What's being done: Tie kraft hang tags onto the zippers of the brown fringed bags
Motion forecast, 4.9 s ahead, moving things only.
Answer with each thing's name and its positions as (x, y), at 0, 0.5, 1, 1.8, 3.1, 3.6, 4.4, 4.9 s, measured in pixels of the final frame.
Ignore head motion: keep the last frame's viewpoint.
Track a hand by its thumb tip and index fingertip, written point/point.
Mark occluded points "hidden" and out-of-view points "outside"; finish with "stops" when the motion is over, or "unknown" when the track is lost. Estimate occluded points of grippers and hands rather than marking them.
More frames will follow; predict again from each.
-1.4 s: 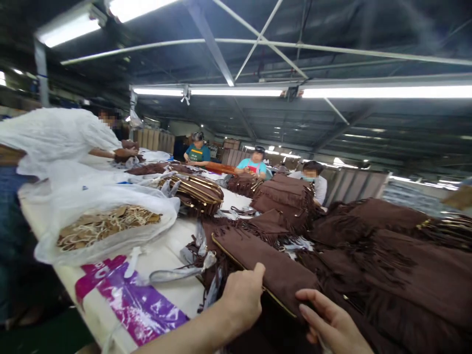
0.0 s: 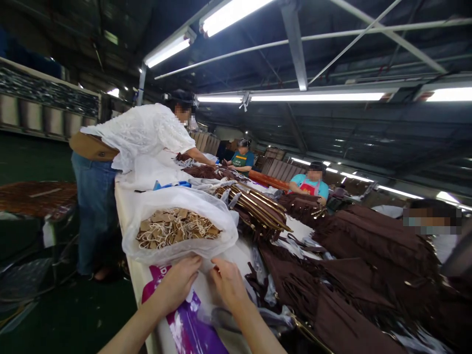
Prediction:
brown fringed zipper bag: (347, 325) (347, 325) (347, 325) (347, 325) (347, 325) (347, 325) outside outside
left hand: (196, 273)/(209, 264) (194, 280)/(208, 266) (166, 248)/(179, 240) (166, 251)/(178, 243) (266, 302)/(265, 314) unknown
right hand: (217, 270)/(211, 271) (214, 263)/(208, 270) (169, 220)/(167, 223) (186, 220)/(183, 228) (331, 273)/(305, 272) unknown

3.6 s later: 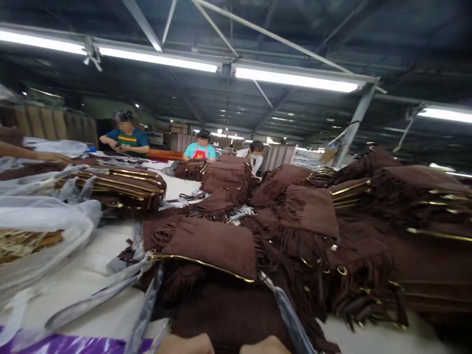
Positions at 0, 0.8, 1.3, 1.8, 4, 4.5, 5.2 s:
brown fringed zipper bag: (210, 249) (220, 248) (220, 238) (217, 240) (213, 235) stops

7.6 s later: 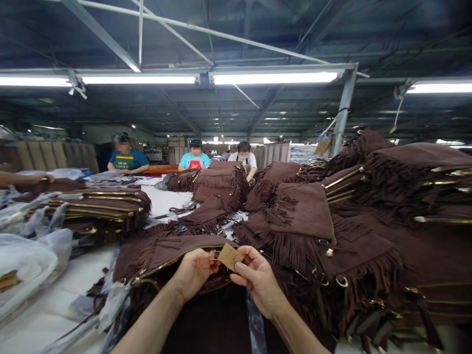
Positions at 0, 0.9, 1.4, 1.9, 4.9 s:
brown fringed zipper bag: (181, 252) (194, 257) (197, 261) stops
kraft hang tag with string: (231, 258) (201, 325) hidden hidden hidden
left hand: (212, 257)/(220, 256) (198, 339)/(213, 346) outside outside (51, 291)/(67, 278)
right hand: (235, 264)/(238, 253) (234, 265)/(231, 265) unknown

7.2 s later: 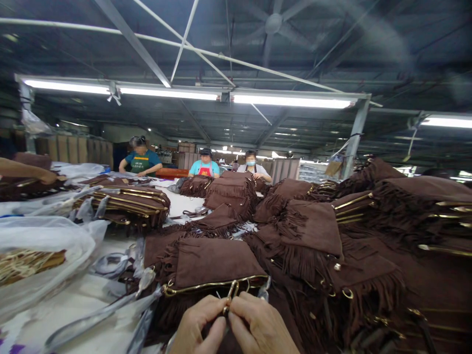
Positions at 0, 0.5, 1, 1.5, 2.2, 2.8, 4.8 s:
brown fringed zipper bag: (214, 265) (214, 265) (219, 256) (215, 262) (204, 258) stops
kraft hang tag with string: hidden hidden (251, 303) (246, 311) (239, 322) (239, 322) (242, 332)
coiled plastic-wrapped strap with clasps: (227, 320) outside outside stops
left hand: (227, 318)/(239, 316) (242, 285)/(236, 310) (210, 266)/(209, 276) (203, 241)/(198, 251) (225, 278)/(236, 281) (232, 271)/(242, 264) (230, 269)/(239, 268)
right hand: (233, 312)/(227, 324) (241, 307)/(233, 311) (251, 288)/(255, 307) (216, 300)/(210, 307) (240, 270)/(244, 286) (249, 274)/(254, 288) (245, 273)/(237, 275)

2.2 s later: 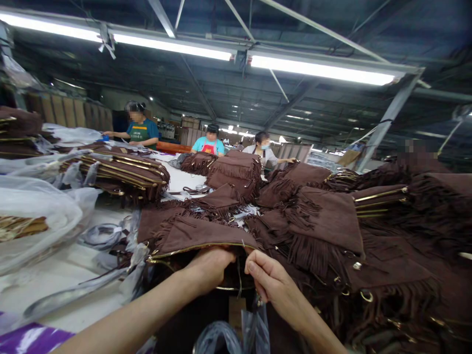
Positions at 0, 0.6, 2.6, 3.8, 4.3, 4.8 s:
left hand: (225, 263)/(236, 266) (233, 255)/(244, 249) (231, 253)/(241, 252) (231, 274)/(233, 283) (236, 278)/(235, 288) (237, 280)/(235, 290)
right hand: (246, 260)/(247, 277) (254, 264)/(259, 280) (247, 260)/(237, 260) (241, 273)/(232, 270) (244, 280)/(243, 285) (249, 281)/(250, 289)

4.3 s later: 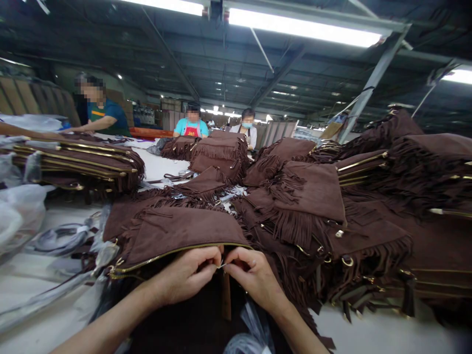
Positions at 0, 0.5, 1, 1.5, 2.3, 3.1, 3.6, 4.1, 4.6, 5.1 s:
brown fringed zipper bag: (181, 236) (182, 235) (183, 233) (184, 236) (184, 239) (186, 237) (189, 235) (187, 236) (186, 243) (192, 250)
kraft hang tag with string: (226, 296) (228, 292) (226, 295) (227, 295) (213, 270) (214, 265) (216, 258) (189, 291) (115, 280) (12, 265)
left hand: (216, 266)/(216, 276) (217, 267)/(217, 277) (222, 273)/(219, 280) (223, 273)/(227, 269) (212, 259)/(205, 264) (211, 254)/(205, 254) (215, 246)/(206, 245) (194, 276)/(198, 271) outside (36, 250)/(48, 249)
right hand: (226, 265)/(225, 271) (231, 265)/(233, 273) (229, 261)/(229, 269) (228, 264)/(228, 272) (220, 299)/(217, 310) (230, 294)/(212, 291) (237, 293)/(215, 280) (238, 263)/(231, 270) (239, 258)/(230, 264) (271, 273)/(257, 266)

